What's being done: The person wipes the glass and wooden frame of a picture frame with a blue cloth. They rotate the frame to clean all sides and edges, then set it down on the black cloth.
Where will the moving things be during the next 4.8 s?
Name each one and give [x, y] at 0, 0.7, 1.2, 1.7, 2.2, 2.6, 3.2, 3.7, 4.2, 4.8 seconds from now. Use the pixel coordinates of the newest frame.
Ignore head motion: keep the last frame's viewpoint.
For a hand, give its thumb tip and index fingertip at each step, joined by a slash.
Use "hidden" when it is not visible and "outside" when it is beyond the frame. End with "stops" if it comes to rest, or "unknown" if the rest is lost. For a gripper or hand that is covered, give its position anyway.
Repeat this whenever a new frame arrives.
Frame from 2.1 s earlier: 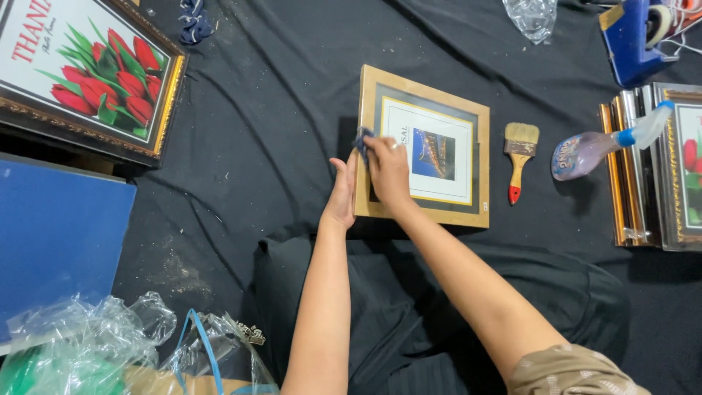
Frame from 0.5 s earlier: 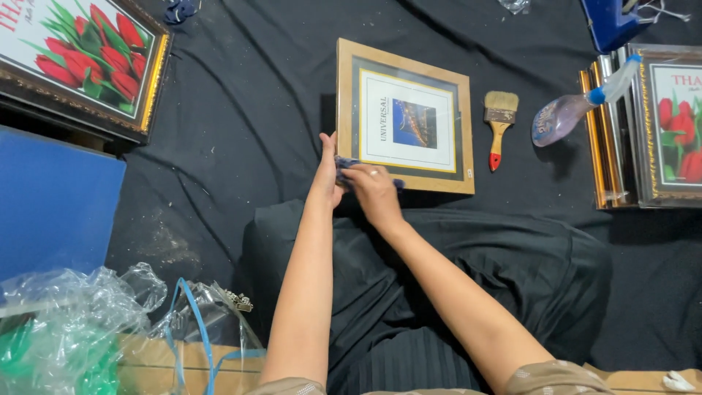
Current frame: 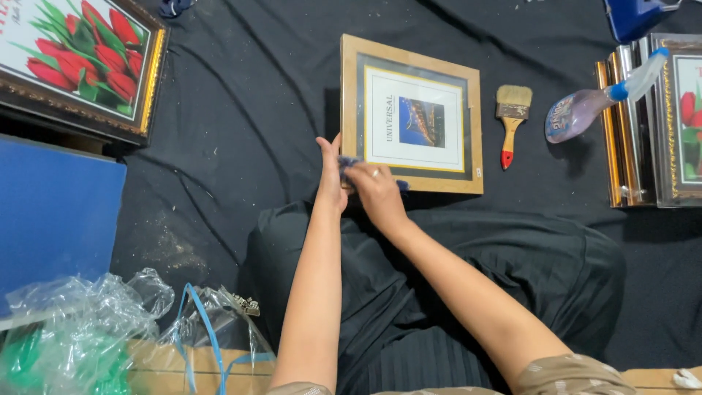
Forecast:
blue wiping cloth: [349, 168] [418, 175] [439, 177] [443, 182] [468, 184] [402, 179] [368, 176] [440, 182] [473, 180] [351, 169]
left hand: [317, 135]/[342, 132] [341, 142]/[348, 145] [343, 142]/[347, 145] [338, 141]/[344, 143] [338, 139]/[342, 141] [335, 142]/[340, 144] [338, 139]/[335, 144] [335, 139]/[340, 142] [337, 139]/[342, 142] [336, 145]/[335, 148]
right hand: [354, 178]/[347, 173] [426, 184]/[420, 175] [441, 185]/[439, 177] [447, 189]/[447, 180] [473, 189]/[477, 183] [404, 190]/[406, 182] [372, 188]/[368, 181] [445, 190]/[443, 180] [478, 187]/[481, 180] [357, 188]/[353, 181]

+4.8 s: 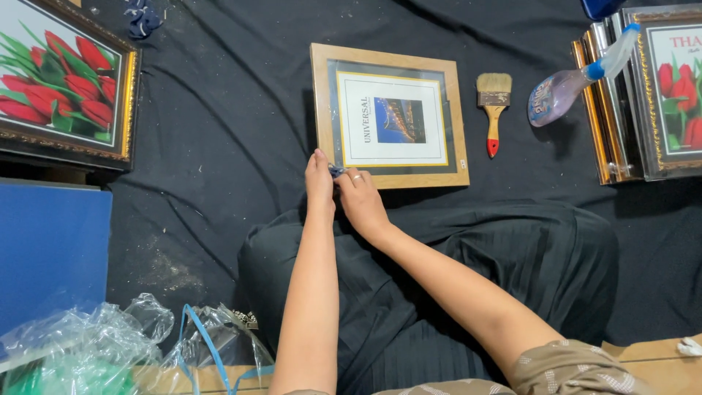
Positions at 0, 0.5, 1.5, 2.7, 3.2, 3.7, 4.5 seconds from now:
light wooden picture frame: [392, 118] [389, 117] [387, 109] stops
blue wiping cloth: [337, 172] [454, 176] [453, 124] [450, 136] [445, 98] [445, 75] [446, 99]
left hand: [320, 150]/[320, 153] [322, 145]/[326, 155] [323, 122]/[312, 118] stops
right hand: [346, 191]/[340, 184] [459, 181]/[462, 174] [456, 129]/[456, 125] [456, 140]/[455, 136] [450, 99]/[450, 94] [449, 74]/[448, 68] [452, 101]/[448, 91]

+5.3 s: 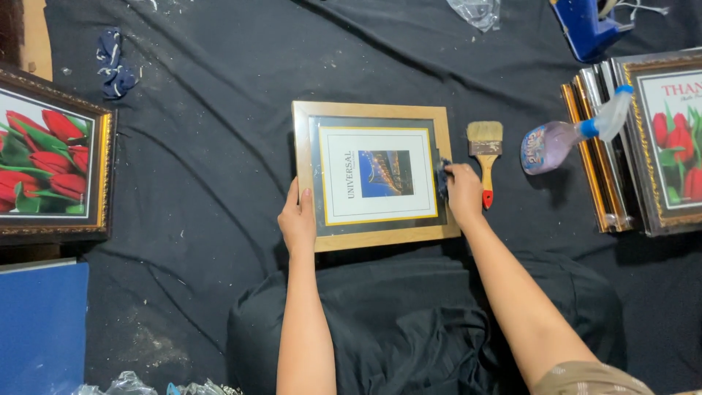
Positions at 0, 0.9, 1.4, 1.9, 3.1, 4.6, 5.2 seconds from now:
blue wiping cloth: [443, 174] [436, 122] [442, 151] [442, 184] [437, 115] [443, 180] [445, 218]
left hand: [306, 190]/[296, 180] [307, 187]/[298, 176] [305, 190]/[297, 183] [306, 191]/[297, 183] [306, 188]/[298, 179] [309, 192]/[306, 191] [308, 205]/[304, 193]
right hand: [451, 177]/[447, 169] [444, 117]/[441, 110] [443, 164]/[443, 150] [450, 197]/[447, 186] [441, 121]/[439, 110] [450, 185]/[446, 173] [452, 224]/[448, 213]

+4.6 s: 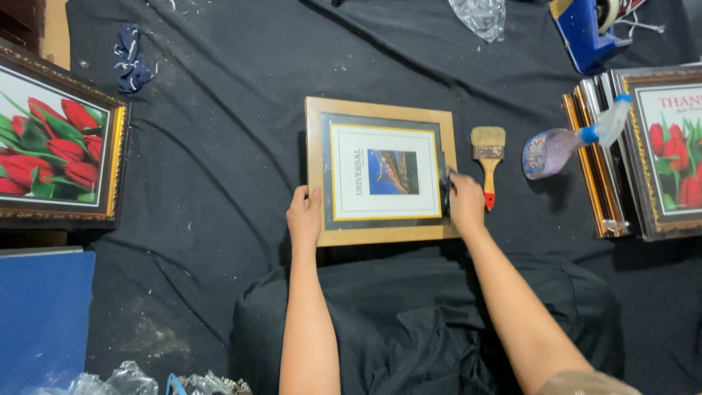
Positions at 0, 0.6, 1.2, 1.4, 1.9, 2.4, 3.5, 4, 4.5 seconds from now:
blue wiping cloth: [448, 183] [449, 220] [417, 229] [362, 238] [442, 227] [421, 227] [320, 214] [322, 216] [306, 147]
left hand: [319, 188]/[315, 188] [319, 199]/[314, 188] [323, 206]/[317, 191] [320, 204]/[317, 193] [319, 203]/[316, 193] [319, 203]/[313, 196] [280, 192]/[321, 181] [283, 190]/[319, 188] [289, 189]/[317, 190]
right hand: [454, 188]/[451, 177] [455, 226]/[452, 215] [427, 238]/[419, 229] [360, 253]/[345, 242] [449, 233]/[440, 224] [436, 234]/[422, 229] [325, 232]/[313, 217] [332, 232]/[321, 214] [313, 147]/[305, 132]

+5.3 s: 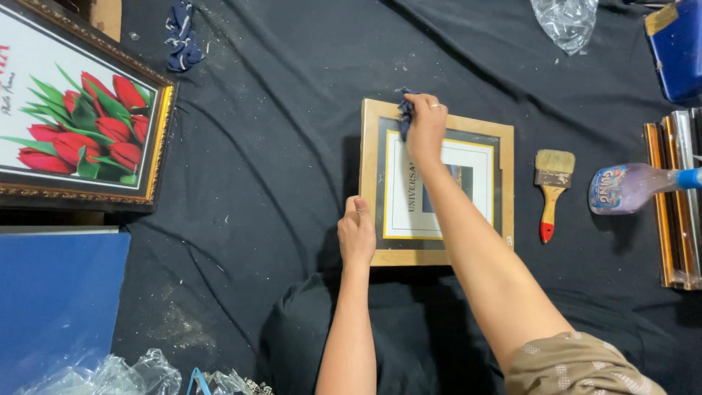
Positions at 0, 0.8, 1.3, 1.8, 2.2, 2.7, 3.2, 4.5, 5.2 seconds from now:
light wooden picture frame: [439, 185] [436, 184] [437, 186] [438, 188] [444, 191] [443, 192] [443, 195] [444, 201] [441, 201]
blue wiping cloth: [406, 112] [487, 131] [423, 117] [458, 140] [454, 158] [433, 181] [421, 201] [461, 217] [500, 221]
right hand: [415, 107]/[408, 97] [495, 130]/[491, 118] [427, 126]/[423, 116] [463, 150]/[455, 137] [454, 171]/[455, 155] [436, 194]/[425, 180] [427, 218]/[417, 198] [459, 233]/[451, 219] [504, 237]/[499, 222]

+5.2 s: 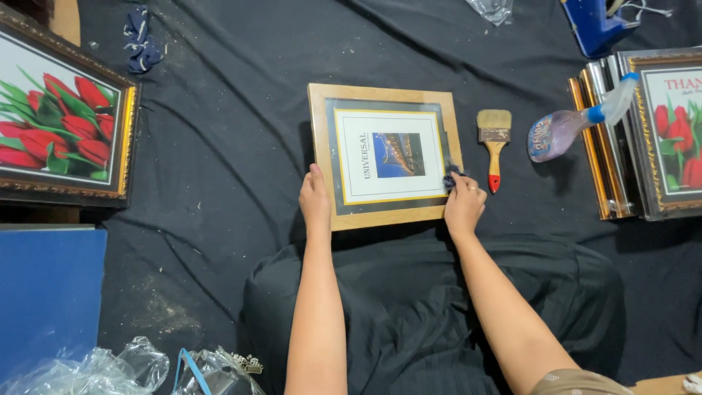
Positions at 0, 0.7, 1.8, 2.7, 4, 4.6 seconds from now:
light wooden picture frame: [388, 155] [392, 160] [391, 159] [388, 156] [419, 161] [424, 175]
blue wiping cloth: [452, 177] [355, 206] [393, 200] [434, 125] [363, 78] [450, 105]
left hand: [313, 163]/[326, 173] [303, 167]/[325, 164] [317, 172]/[318, 173] [319, 165]/[324, 172] [320, 171]/[324, 192] [319, 168]/[324, 161]
right hand: [458, 190]/[452, 179] [357, 221]/[342, 213] [390, 218]/[379, 206] [435, 121]/[434, 124] [361, 95]/[365, 72] [433, 108]/[453, 102]

